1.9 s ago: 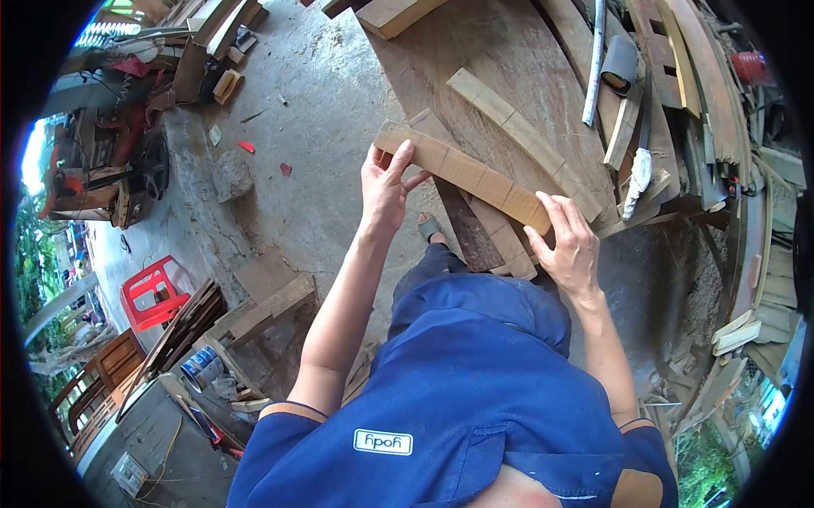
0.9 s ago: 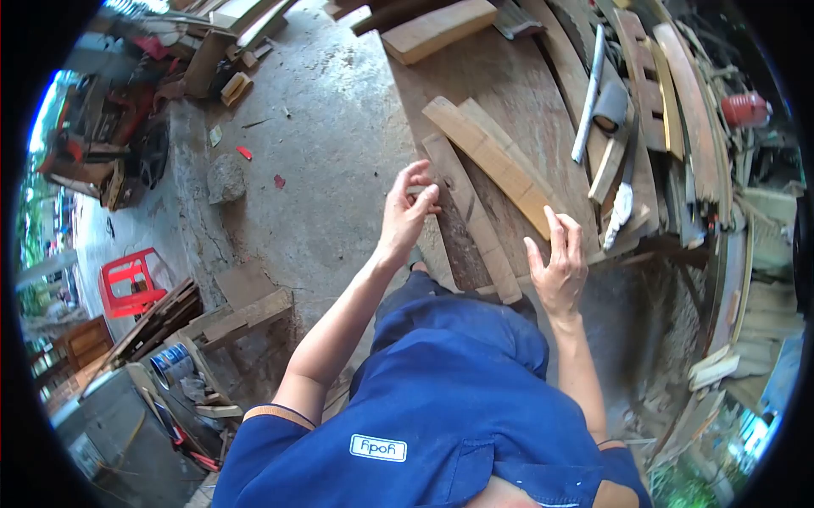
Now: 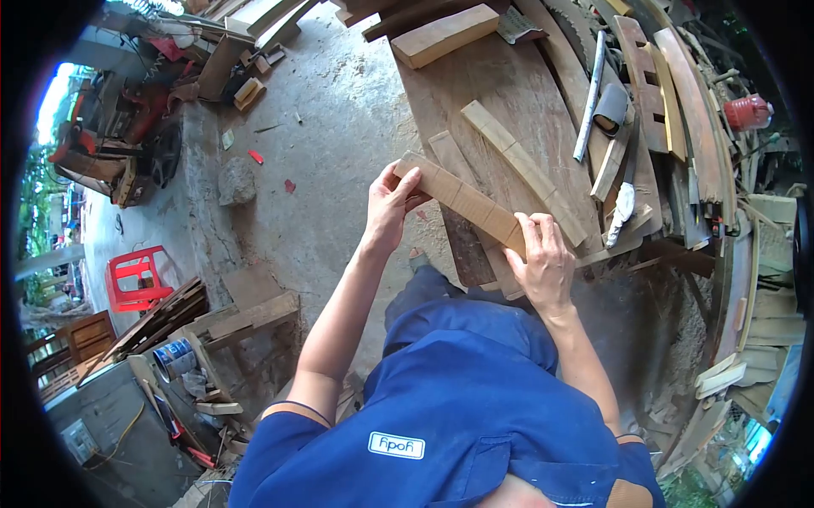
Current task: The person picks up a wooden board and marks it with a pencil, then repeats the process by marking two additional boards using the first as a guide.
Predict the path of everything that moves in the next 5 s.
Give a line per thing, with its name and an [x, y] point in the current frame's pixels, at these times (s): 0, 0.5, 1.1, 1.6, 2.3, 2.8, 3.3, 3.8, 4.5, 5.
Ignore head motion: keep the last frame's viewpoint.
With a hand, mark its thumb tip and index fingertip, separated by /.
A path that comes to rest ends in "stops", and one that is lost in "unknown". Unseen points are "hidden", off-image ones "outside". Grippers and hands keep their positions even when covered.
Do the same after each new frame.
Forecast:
curved tan wooden board with pencil lines: [464, 199] [463, 179] [461, 174] [458, 176] stops
yellow and blue pencil: hidden hidden hidden hidden hidden hidden hidden hidden [529, 187] [480, 137]
left hand: [415, 169]/[416, 161] [408, 145]/[412, 142] [417, 143]/[419, 144] [412, 150]/[415, 151] stops
right hand: [511, 251]/[520, 213] [506, 227]/[515, 190] [502, 223]/[514, 186] [501, 222]/[510, 183] [504, 214]/[511, 175] [504, 213]/[512, 173] [503, 214]/[513, 171] [504, 215]/[514, 171] [511, 202]/[526, 165] [513, 116]/[485, 125]

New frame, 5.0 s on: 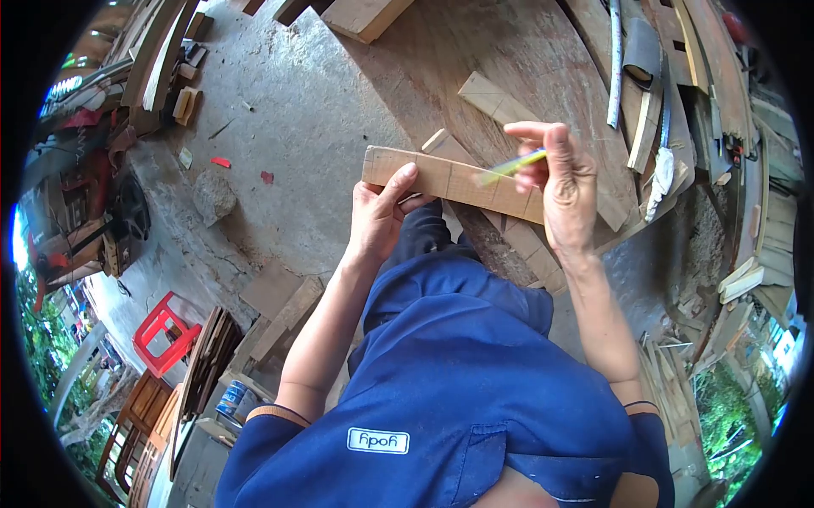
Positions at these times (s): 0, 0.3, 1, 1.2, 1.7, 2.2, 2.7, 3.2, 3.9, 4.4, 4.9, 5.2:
curved tan wooden board with pencil lines: [468, 184] [470, 186] [468, 183] [469, 184] [471, 185] [473, 186] [470, 187] [472, 190] [545, 147] [538, 107] [466, 203] [472, 197]
curved wooden board with dark knot: [504, 218] [504, 218] [504, 218] [504, 218] [504, 218] [504, 218] [504, 218] [504, 218] [502, 217] [533, 186] [572, 197] [572, 197]
pale curved wooden board with pencil lines: [528, 121] [528, 121] [528, 121] [528, 121] [528, 121] [528, 121] [528, 121] [528, 121] [528, 121] [592, 81] stops
yellow and blue pencil: [511, 166] [478, 146] [462, 152] [470, 158] [496, 163] [526, 165] [468, 158] [560, 189] [576, 213] [583, 180] [518, 252] [522, 245]
right hand: [559, 132]/[512, 138] [465, 145]/[470, 142] [449, 155]/[456, 149] [458, 160]/[464, 152] [486, 161]/[490, 155] [509, 162]/[514, 160] [456, 157]/[460, 152] [539, 187]/[546, 176] [547, 220]/[572, 196] [539, 192]/[579, 162] [497, 258]/[522, 219] [500, 251]/[527, 214]

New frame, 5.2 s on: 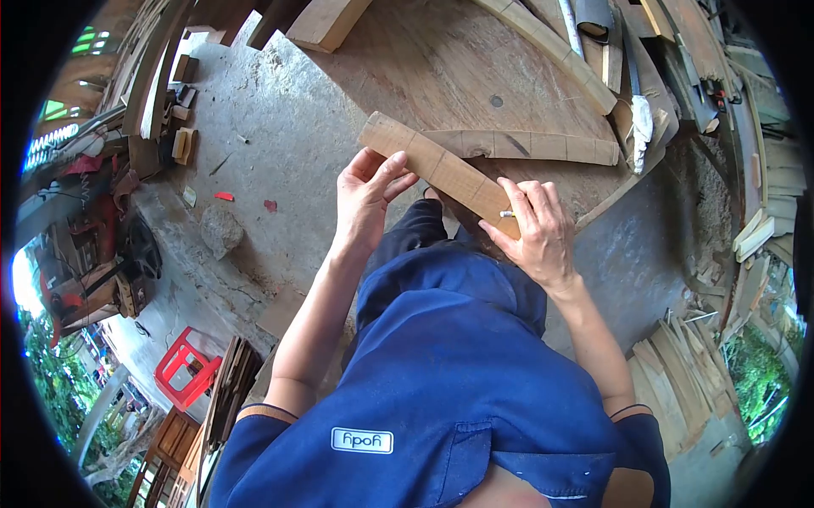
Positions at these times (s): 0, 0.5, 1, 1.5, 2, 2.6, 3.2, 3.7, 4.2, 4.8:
curved tan wooden board with pencil lines: [448, 173] [449, 172] [451, 172] [450, 171] [450, 171] [455, 173] [449, 174] [454, 173] [443, 186] [538, 140]
yellow and blue pencil: [507, 213] [508, 210] [509, 209] [508, 210] [508, 210] [501, 145] [469, 144] [489, 150] [523, 187] [598, 193]
left hand: [400, 156]/[400, 144] [404, 153]/[406, 148] [403, 151]/[406, 147] [405, 150]/[407, 144] [404, 150]/[407, 143] [406, 149]/[407, 142] [406, 150]/[406, 141] [406, 148]/[408, 142] [391, 163]/[396, 153] [438, 169]/[425, 136]
right hand: [488, 225]/[506, 180] [492, 222]/[507, 175] [493, 222]/[507, 174] [492, 222]/[506, 174] [492, 222]/[506, 171] [490, 140]/[481, 128] [456, 143]/[452, 135] [477, 149]/[469, 146] [498, 206]/[504, 174] [556, 208]/[581, 176]

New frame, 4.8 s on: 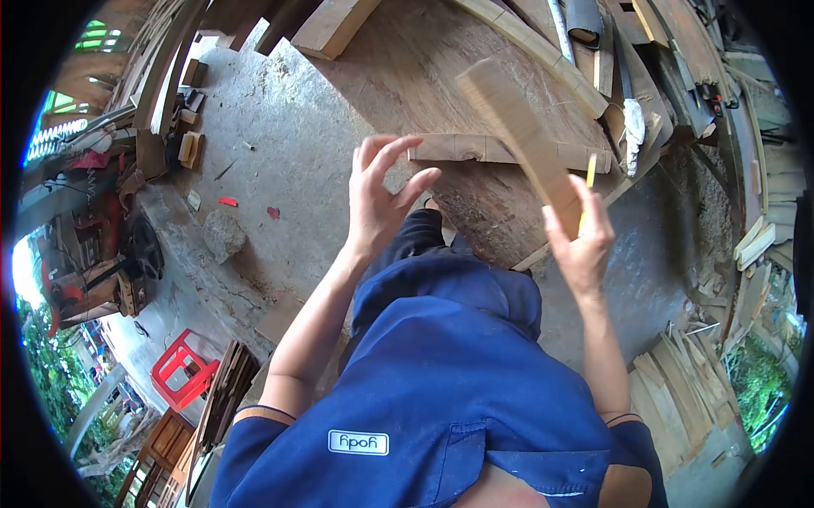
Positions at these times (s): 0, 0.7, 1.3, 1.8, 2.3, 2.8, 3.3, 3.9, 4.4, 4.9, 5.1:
curved tan wooden board with pencil lines: [528, 142] [460, 174] [462, 173] [464, 171] [463, 173] [462, 174] [463, 173] [464, 174] [466, 180] stops
yellow and blue pencil: [588, 193] [529, 193] [525, 188] [523, 188] [520, 193] [519, 193] [518, 193] [522, 190] [553, 171] [480, 145] [479, 148]
left hand: [430, 170]/[418, 138] [425, 193]/[423, 186] [446, 167]/[449, 169] stops
right hand: [547, 209]/[570, 177] [502, 228]/[519, 187] [501, 224]/[516, 181] [499, 226]/[516, 183] [495, 231]/[514, 187] unknown

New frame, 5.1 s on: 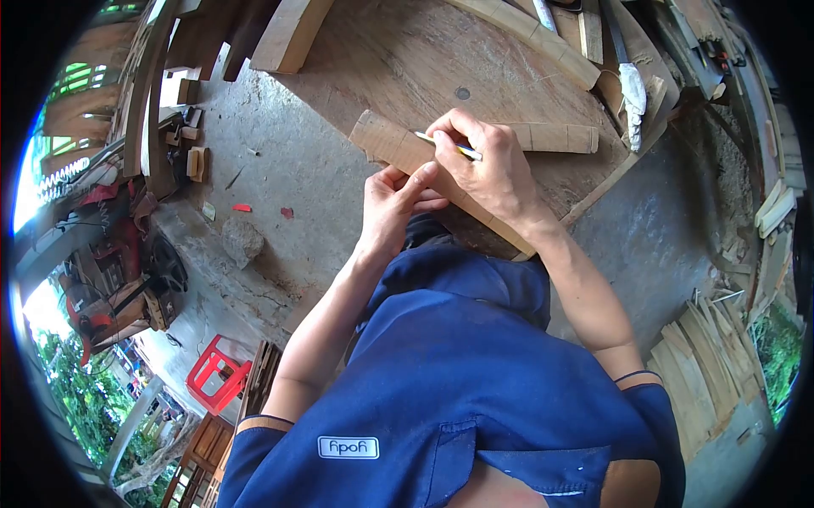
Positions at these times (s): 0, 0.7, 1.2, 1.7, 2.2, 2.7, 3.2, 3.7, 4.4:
curved tan wooden board with pencil lines: [448, 180] [449, 179] [434, 193] [467, 143] [465, 137] stops
yellow and blue pencil: [450, 146] [497, 178] [483, 157] [490, 90] [482, 84] [473, 79] [473, 79] [486, 67] [418, 126]
left hand: [428, 165]/[434, 164] [429, 163]/[434, 164] [409, 195]/[420, 186] [395, 184]/[407, 178] [401, 183]/[414, 177] [402, 184]/[418, 176] [404, 182]/[418, 176] stops
right hand: [439, 137]/[439, 137] [483, 162]/[486, 164] [490, 215]/[478, 168] [522, 132]/[487, 101] [520, 123]/[476, 92] [517, 115]/[469, 86] [516, 114]/[467, 87] [531, 97]/[469, 53] [409, 139]/[408, 135]

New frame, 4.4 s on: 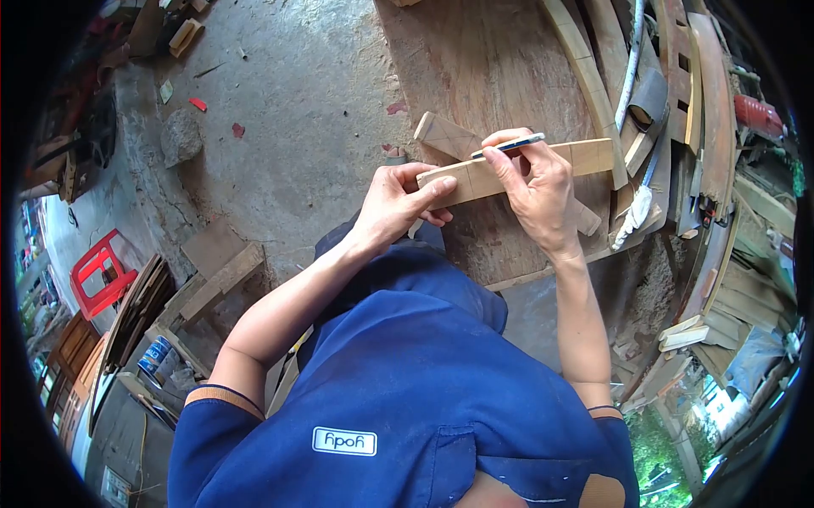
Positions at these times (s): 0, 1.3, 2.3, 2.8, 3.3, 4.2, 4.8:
curved tan wooden board with pencil lines: [518, 169] [521, 169] [524, 171] [528, 200] [517, 228] [487, 190] [485, 166]
yellow and blue pencil: [507, 146] [516, 149] [503, 154] [568, 175] [541, 261] [506, 238] [496, 200]
left hand: [454, 180]/[450, 178] [458, 180]/[456, 178] [459, 180]/[455, 179] [453, 197]/[453, 188] [470, 187]/[472, 165] [429, 167]/[432, 163] [477, 161]/[471, 169]
right hand: [492, 151]/[491, 146] [500, 155]/[500, 148] [490, 161]/[496, 153] [570, 178]/[575, 171] [528, 263]/[558, 239] [495, 238]/[533, 213] [488, 209]/[526, 180]

